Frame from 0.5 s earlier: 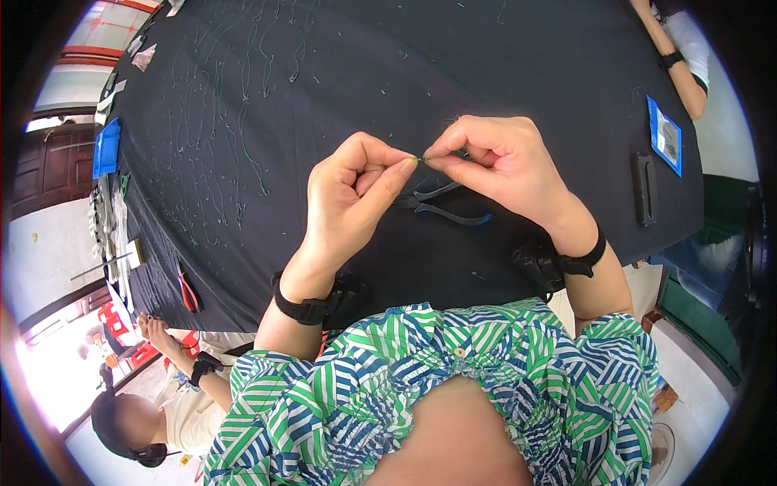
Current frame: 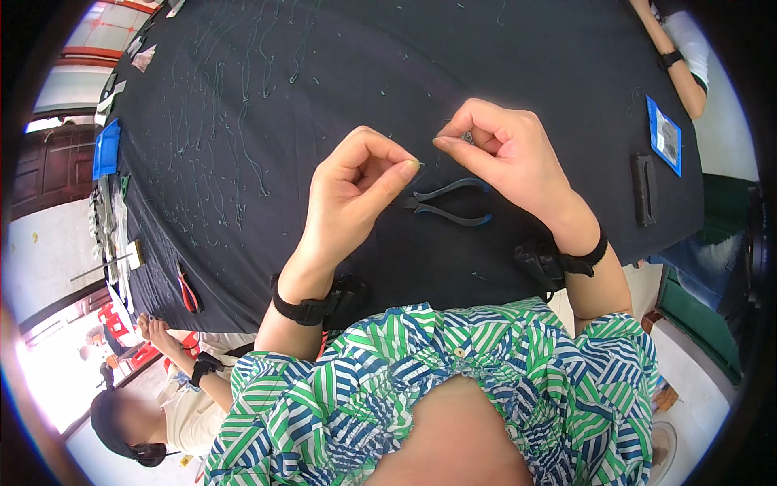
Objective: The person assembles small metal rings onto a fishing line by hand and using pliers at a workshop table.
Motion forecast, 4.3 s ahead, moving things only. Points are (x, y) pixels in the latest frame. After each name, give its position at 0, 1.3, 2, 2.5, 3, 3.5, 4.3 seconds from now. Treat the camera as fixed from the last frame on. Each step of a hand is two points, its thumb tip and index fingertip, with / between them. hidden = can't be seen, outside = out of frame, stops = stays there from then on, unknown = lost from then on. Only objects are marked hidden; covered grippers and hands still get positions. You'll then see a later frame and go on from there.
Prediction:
right hand: (447, 147)/(456, 142) (448, 154)/(443, 147) (443, 167)/(439, 157) (443, 169)/(441, 159) (440, 162)/(448, 150) (434, 168)/(443, 160) (439, 163)/(439, 155)

